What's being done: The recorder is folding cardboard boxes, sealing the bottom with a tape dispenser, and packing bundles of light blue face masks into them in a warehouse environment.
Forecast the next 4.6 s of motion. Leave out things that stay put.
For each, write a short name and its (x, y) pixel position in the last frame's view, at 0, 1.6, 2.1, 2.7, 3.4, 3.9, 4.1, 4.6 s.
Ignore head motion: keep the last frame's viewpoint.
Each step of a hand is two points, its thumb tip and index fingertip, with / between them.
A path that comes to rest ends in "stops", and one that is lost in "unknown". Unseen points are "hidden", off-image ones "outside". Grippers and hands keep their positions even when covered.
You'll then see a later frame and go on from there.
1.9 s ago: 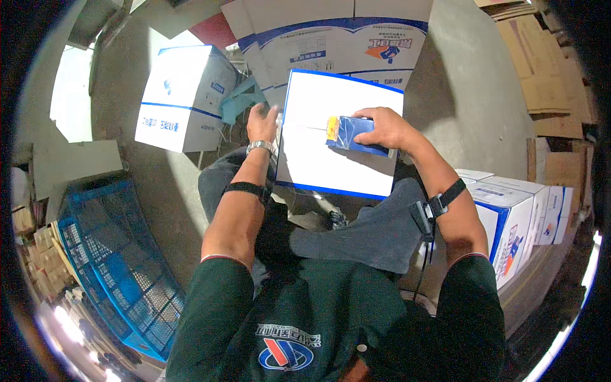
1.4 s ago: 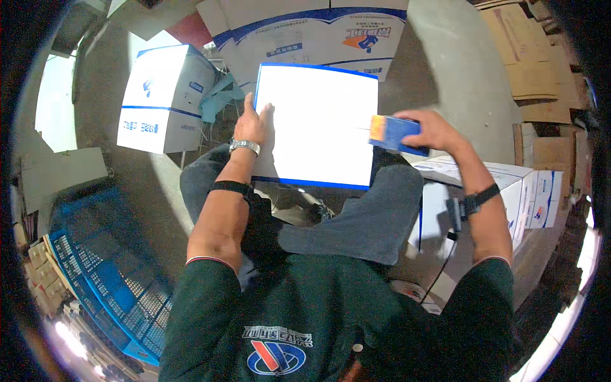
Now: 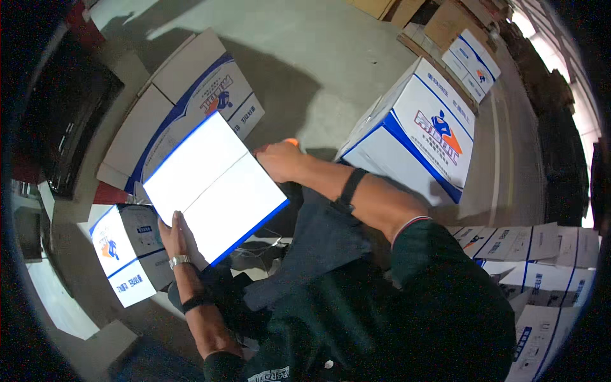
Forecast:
blue and orange tape dispenser: (284, 146) (537, 71) (538, 73) (538, 73) (538, 73) (538, 73) (538, 73) hidden
white and blue cardboard box: (216, 189) (467, 104) stops
white and blue cardboard box: (177, 119) (177, 119) (176, 130) (173, 133) (198, 188) (206, 221) (211, 216) (199, 175)
left hand: (174, 213)/(166, 211) (203, 158)/(184, 140) (140, 145)/(123, 131) (131, 144)/(125, 127) (164, 235)/(167, 228) (160, 254)/(141, 249) (135, 243)/(111, 258) (138, 242)/(121, 214)
right hand: (267, 168)/(266, 162) (544, 82)/(549, 62) (480, 124)/(482, 94) (329, 155)/(317, 139) (249, 142)/(238, 110) (270, 189)/(277, 181) (257, 185)/(263, 176) (253, 141)/(254, 133)

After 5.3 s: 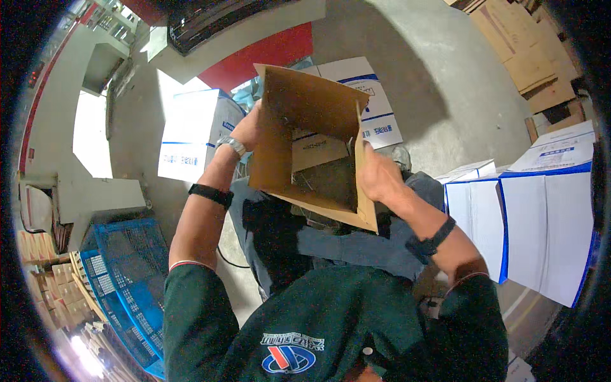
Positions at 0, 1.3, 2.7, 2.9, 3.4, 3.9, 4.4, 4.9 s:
blue and orange tape dispenser: hidden hidden hidden hidden (440, 100) (353, 137) (344, 137) (342, 135)
white and blue cardboard box: (313, 148) (329, 136) (329, 136) (327, 141) (321, 135) (320, 136) (317, 137) (322, 139)
left hand: (277, 125)/(276, 100) (337, 139)/(339, 122) (324, 131)/(327, 125) (326, 135)/(331, 127) (320, 128)/(321, 120) (309, 118)/(319, 123) (318, 126)/(330, 132) (257, 127)/(259, 131)
right hand: (364, 166)/(370, 155) (360, 198)/(359, 170) unknown

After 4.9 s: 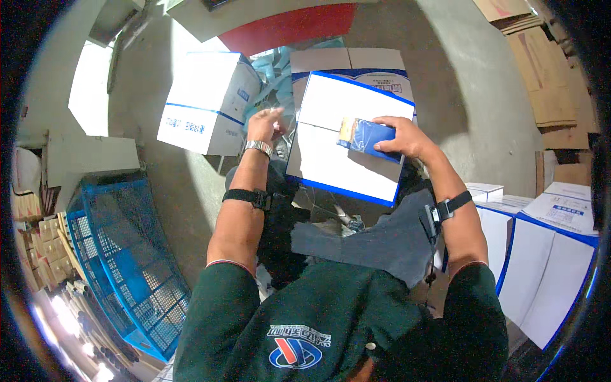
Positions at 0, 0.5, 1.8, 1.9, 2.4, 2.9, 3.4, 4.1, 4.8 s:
blue and orange tape dispenser: (368, 138) (355, 135) (436, 167) (425, 165) (421, 143) hidden hidden hidden hidden
white and blue cardboard box: (349, 138) (347, 138) (346, 138) (344, 138) (331, 132) (355, 128) (354, 131) (353, 122) (446, 136)
left hand: (278, 110)/(279, 114) (278, 113)/(277, 113) (301, 111)/(287, 104) (300, 111)/(287, 104) (303, 113)/(292, 107) (309, 102)/(291, 100) (313, 103)/(297, 106) (320, 100)/(301, 88) (422, 115)/(406, 109)
right hand: (379, 148)/(375, 122) (358, 144)/(359, 122) (443, 177)/(441, 157) (429, 173)/(430, 156) (441, 168)/(447, 142) unknown

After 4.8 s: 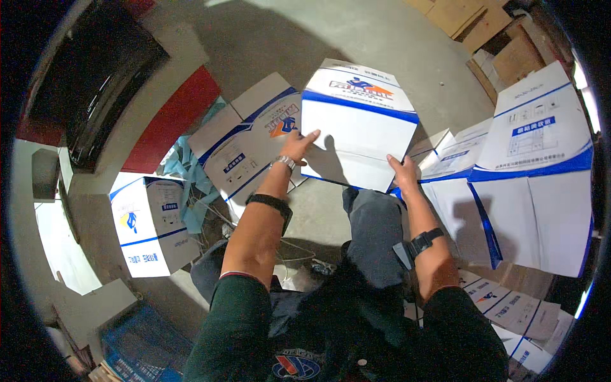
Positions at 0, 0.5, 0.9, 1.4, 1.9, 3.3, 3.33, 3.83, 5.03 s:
white and blue cardboard box: (358, 126) (335, 106) (354, 86) (383, 89) stops
white and blue cardboard box: (250, 141) (250, 141) (250, 141) (250, 141) (241, 151) (127, 265) (132, 270) (135, 285) outside
left hand: (315, 131)/(301, 132) (295, 119)/(277, 116) (306, 121)/(291, 106) (286, 157)/(272, 146) (234, 219)/(227, 223) (194, 220)/(198, 219) (193, 224)/(196, 224) (172, 229)/(177, 229) (110, 255)/(107, 234)
right hand: (387, 154)/(396, 154) (376, 124)/(382, 126) (380, 144)/(388, 138) (363, 168)/(363, 162) (314, 223)/(304, 202) (286, 160)/(265, 132) (285, 159)/(264, 132) (287, 154)/(284, 152) (357, 266)/(341, 261)

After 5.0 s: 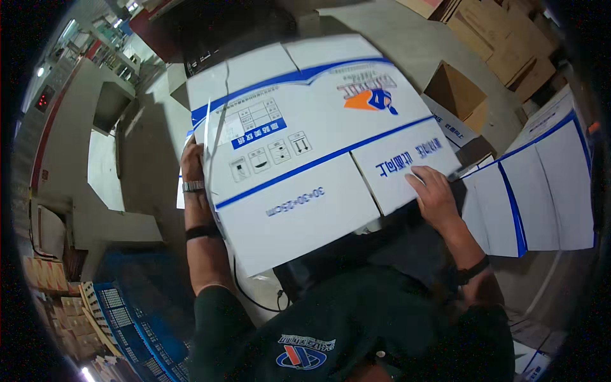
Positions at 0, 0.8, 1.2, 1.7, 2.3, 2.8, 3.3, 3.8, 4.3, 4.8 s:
white and blue cardboard box: (310, 143) (348, 88) (347, 120) (336, 124) (330, 130) (350, 115) (360, 118) (316, 168) (297, 186) (292, 162)
white plastic string: (212, 105) (212, 105) (212, 105) (212, 105) (200, 82) (212, 123) hidden hidden hidden hidden
left hand: (199, 144)/(203, 130) (218, 111)/(226, 79) (242, 84)/(216, 69) (214, 90)/(213, 91) (179, 90)/(181, 89) (211, 126)/(196, 123) (249, 72)/(232, 75) (259, 113)/(242, 109) (238, 144)/(230, 141) (265, 144)/(255, 136)
right hand: (421, 192)/(413, 178) (481, 114)/(482, 112) (447, 119)/(450, 110) (440, 125)/(446, 111) (430, 139)/(435, 123) (478, 140)/(480, 138) (431, 144)/(437, 132) (365, 223)/(362, 194) (373, 245)/(333, 202) (343, 209)/(337, 193)

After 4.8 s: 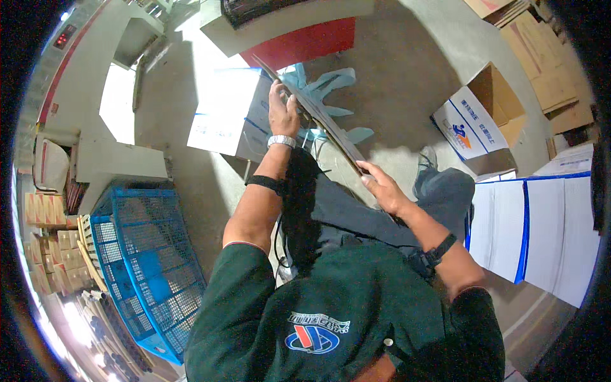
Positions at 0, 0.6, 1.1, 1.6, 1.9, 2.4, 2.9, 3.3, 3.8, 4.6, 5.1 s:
white and blue cardboard box: (317, 119) (337, 134) (381, 115) (378, 116) (383, 119) (372, 129) (373, 121) (377, 118) (356, 129) (370, 129) (367, 127)
left hand: (292, 95)/(282, 85) (296, 94)/(277, 80) (312, 118)/(319, 86) (325, 141)/(347, 107) (332, 146)/(345, 124) (376, 159)/(380, 126) (379, 137)/(376, 125) (382, 71)/(381, 52) (351, 126)/(352, 123) (372, 130)/(380, 124) (365, 122)/(365, 108)
right hand: (361, 181)/(358, 163) (379, 172)/(380, 163) (442, 141)/(444, 129) (421, 122)/(426, 116) (430, 109)/(432, 106) (377, 145)/(385, 136) (397, 188)/(400, 167) (384, 180)/(389, 165) (446, 157)/(459, 124) unknown

